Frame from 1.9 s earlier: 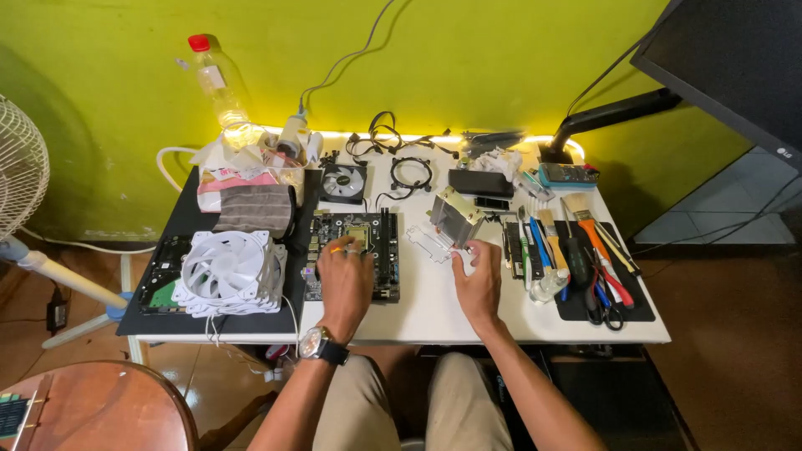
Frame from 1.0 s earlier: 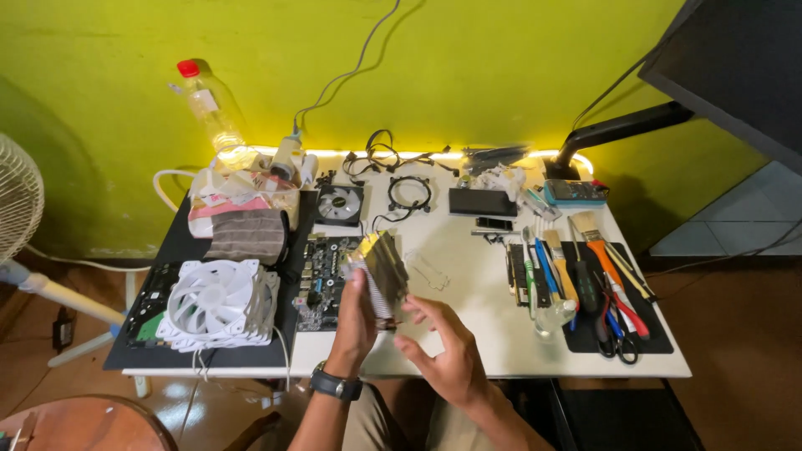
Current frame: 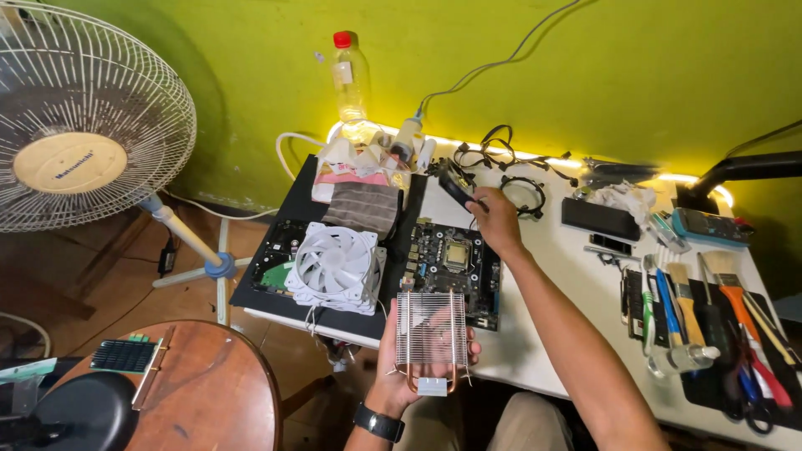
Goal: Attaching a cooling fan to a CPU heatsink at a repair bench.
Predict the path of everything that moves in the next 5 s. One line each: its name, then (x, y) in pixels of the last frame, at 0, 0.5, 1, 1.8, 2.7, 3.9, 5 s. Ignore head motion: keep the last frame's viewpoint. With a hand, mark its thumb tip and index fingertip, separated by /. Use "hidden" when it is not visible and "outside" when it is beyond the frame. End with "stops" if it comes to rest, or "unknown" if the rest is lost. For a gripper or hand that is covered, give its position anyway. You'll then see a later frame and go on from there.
finned metal CPU heatsink: (431, 333) (492, 344) (527, 347) (575, 348) (541, 391) (542, 401) (524, 344)
black cooling fan with white blades: (456, 184) (578, 253) (667, 284) (629, 358) (576, 365) (548, 367) (650, 373)
left hand: (395, 300)/(460, 308) (453, 306)/(513, 315) (496, 304)/(534, 321) (570, 354)/(547, 295) (510, 333)/(550, 327) (514, 346)/(515, 321) (494, 318)/(486, 304)
right hand: (468, 202)/(473, 196) (590, 286)/(592, 283) (661, 321)/(668, 311) (616, 400)/(624, 393) (565, 411)/(572, 397) (572, 397)/(591, 365) (637, 375)/(614, 364)

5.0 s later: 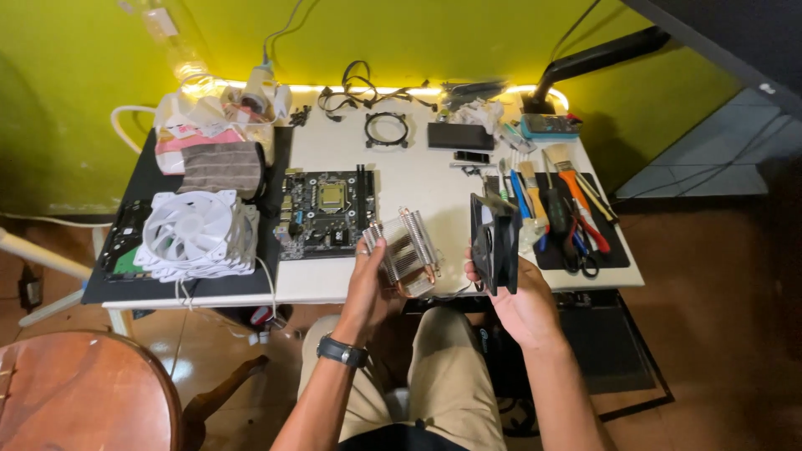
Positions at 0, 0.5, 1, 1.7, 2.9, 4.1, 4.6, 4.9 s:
finned metal CPU heatsink: (403, 253) (404, 254) (404, 253) (407, 244) (407, 246) (438, 228) stops
black cooling fan with white blades: (494, 243) (570, 228) (568, 298) (529, 294) (532, 289) (530, 252) (538, 259) (528, 250)
left hand: (375, 238)/(371, 230) (369, 249)/(370, 245) (366, 250)/(367, 245) (381, 245)/(373, 238) (386, 243)/(364, 236) (398, 222)/(413, 200) stops
right hand: (492, 252)/(476, 249) (559, 242)/(541, 229) (539, 318)/(587, 233) (560, 260)/(588, 250) (572, 265)/(576, 249) (519, 266)/(507, 254) (524, 269)/(511, 243) (523, 261)/(512, 254)

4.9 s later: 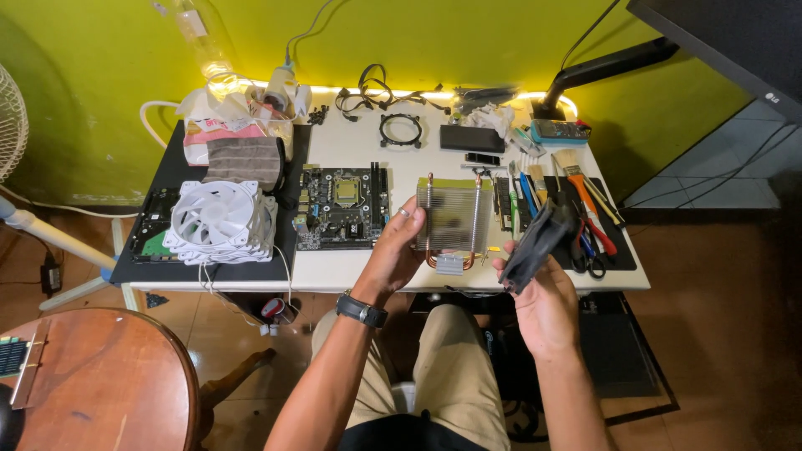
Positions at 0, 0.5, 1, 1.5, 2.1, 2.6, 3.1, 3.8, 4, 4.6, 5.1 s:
finned metal CPU heatsink: (452, 218) (453, 221) (451, 218) (457, 189) (477, 160) (501, 164) (461, 192) (348, 175) (359, 184) (376, 180) (326, 177)
black cooling fan with white blades: (539, 246) (517, 235) (518, 233) (504, 318) (508, 282) (504, 278) (480, 282) (414, 272) (403, 276) (405, 272) (492, 161)
left hand: (417, 211)/(432, 190) (416, 216)/(429, 197) (417, 211)/(431, 192) (414, 181)/(426, 159) (422, 139)/(450, 124) (440, 155)/(461, 136) (423, 216)/(439, 183) (366, 223)/(332, 180) (373, 225)/(343, 180) (386, 232)/(346, 176) (357, 218)/(329, 180)
right hand: (534, 257)/(523, 250) (533, 257)/(531, 266) (536, 252)/(532, 259) (515, 258)/(512, 227) (523, 226)/(526, 208) (517, 217)/(530, 188) (487, 226)/(490, 208) (396, 217)/(397, 189) (378, 228)/(382, 185) (369, 230)/(388, 177) (540, 112)/(517, 122)

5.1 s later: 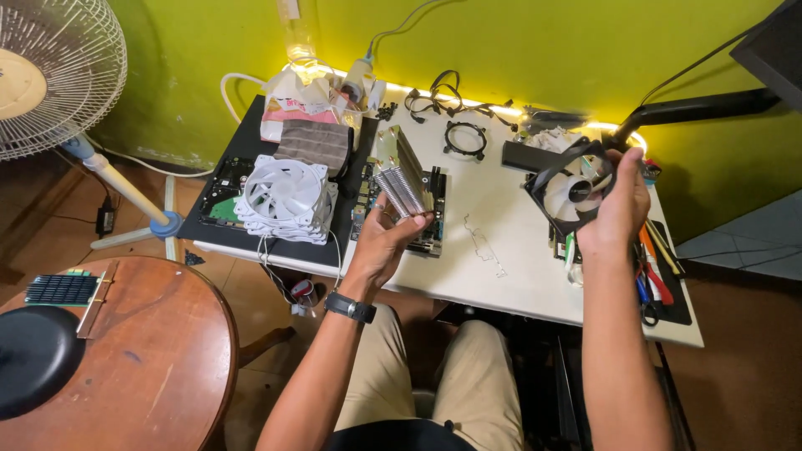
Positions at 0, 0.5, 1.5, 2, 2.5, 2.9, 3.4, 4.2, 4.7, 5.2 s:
finned metal CPU heatsink: (401, 174) (360, 173) (445, 199) (475, 226) (522, 220) (487, 227) (447, 215) (460, 220) (482, 230) (496, 244)
black cooling fan with white blades: (576, 188) (513, 204) (520, 207) (520, 207) (520, 207) (520, 207) (504, 207) (572, 212) (626, 276) (627, 329)
left hand: (426, 220)/(401, 177) (391, 216)/(376, 187) (446, 250)/(460, 219) (440, 276)/(461, 263) (497, 255)/(465, 202) (500, 261)/(471, 221) (444, 234)/(449, 224) (439, 226)/(457, 240) (458, 234)/(475, 250) (481, 244)/(491, 252)
right hand: (640, 147)/(609, 153) (537, 200)/(540, 201) (494, 238)/(497, 214) (504, 267)/(507, 228) (497, 266)/(527, 244) (475, 287)/(501, 251) (523, 210)/(535, 212) (623, 203)/(620, 192) (616, 265)/(619, 254) (655, 288)/(639, 277)

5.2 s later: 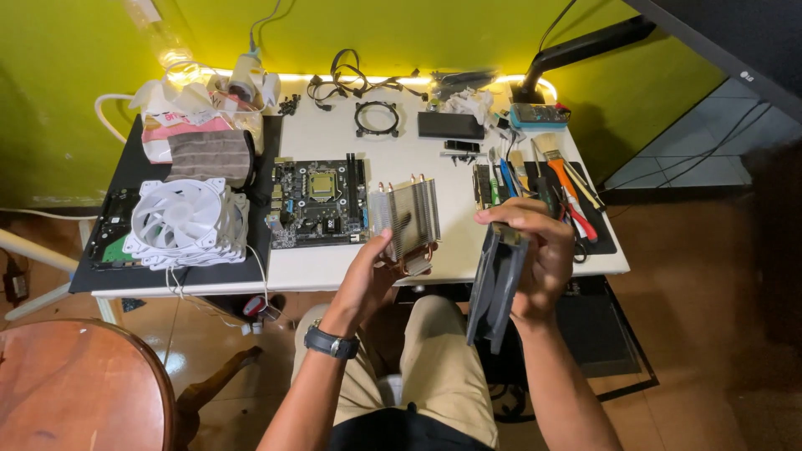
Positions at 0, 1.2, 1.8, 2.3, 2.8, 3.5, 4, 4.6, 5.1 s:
finned metal CPU heatsink: (405, 220) (429, 229) (428, 232) (420, 224) (413, 219) (408, 222) (409, 240) (410, 246) (403, 255)
black cooling fan with white blades: (496, 286) (469, 250) (475, 247) (450, 226) (442, 224) (437, 229) (419, 229) (409, 226) (397, 236)
left hand: (385, 225)/(406, 229) (402, 223)/(430, 240) (406, 225)/(432, 236) (428, 257)/(406, 199) (421, 247)/(408, 204) (411, 241)/(404, 211) (409, 241)/(390, 222) (401, 228)/(395, 217) (406, 227)/(392, 223)
right hand: (518, 238)/(506, 230) (513, 206)/(496, 201) (512, 201)/(501, 198) (471, 202)/(462, 197) (464, 206)/(458, 201) (469, 215)/(458, 210) (454, 222)/(451, 212) (452, 229)/(447, 200) (431, 241)/(430, 205)

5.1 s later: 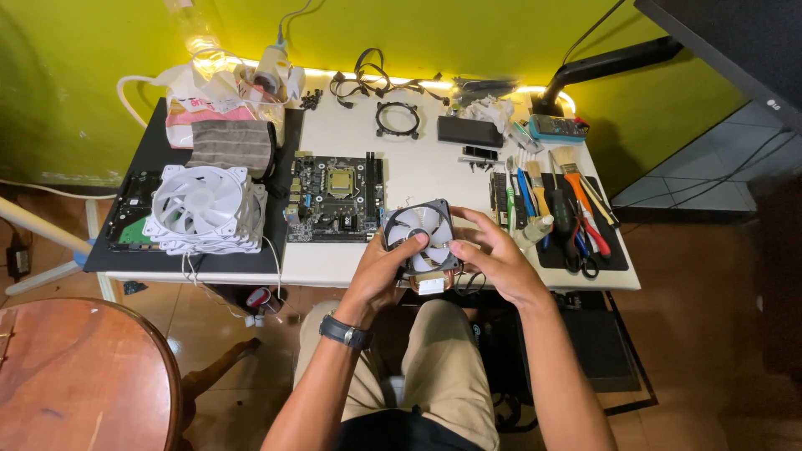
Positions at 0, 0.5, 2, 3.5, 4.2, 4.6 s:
finned metal CPU heatsink: (425, 257) (398, 232) (427, 262) (439, 254) stops
black cooling fan with white blades: (420, 238) (368, 235) (392, 261) (405, 253) stops
thin wire fan clip: hidden (435, 235) (433, 268) (437, 254) stops
left hand: (432, 230)/(414, 225) (362, 226)/(385, 228) (393, 264)/(397, 246) (407, 244)/(407, 241) stops
right hand: (453, 245)/(453, 209) (462, 246)/(462, 234) (446, 287)/(436, 253) (446, 252)/(442, 244) (443, 255)/(442, 236) (442, 254)/(440, 237)

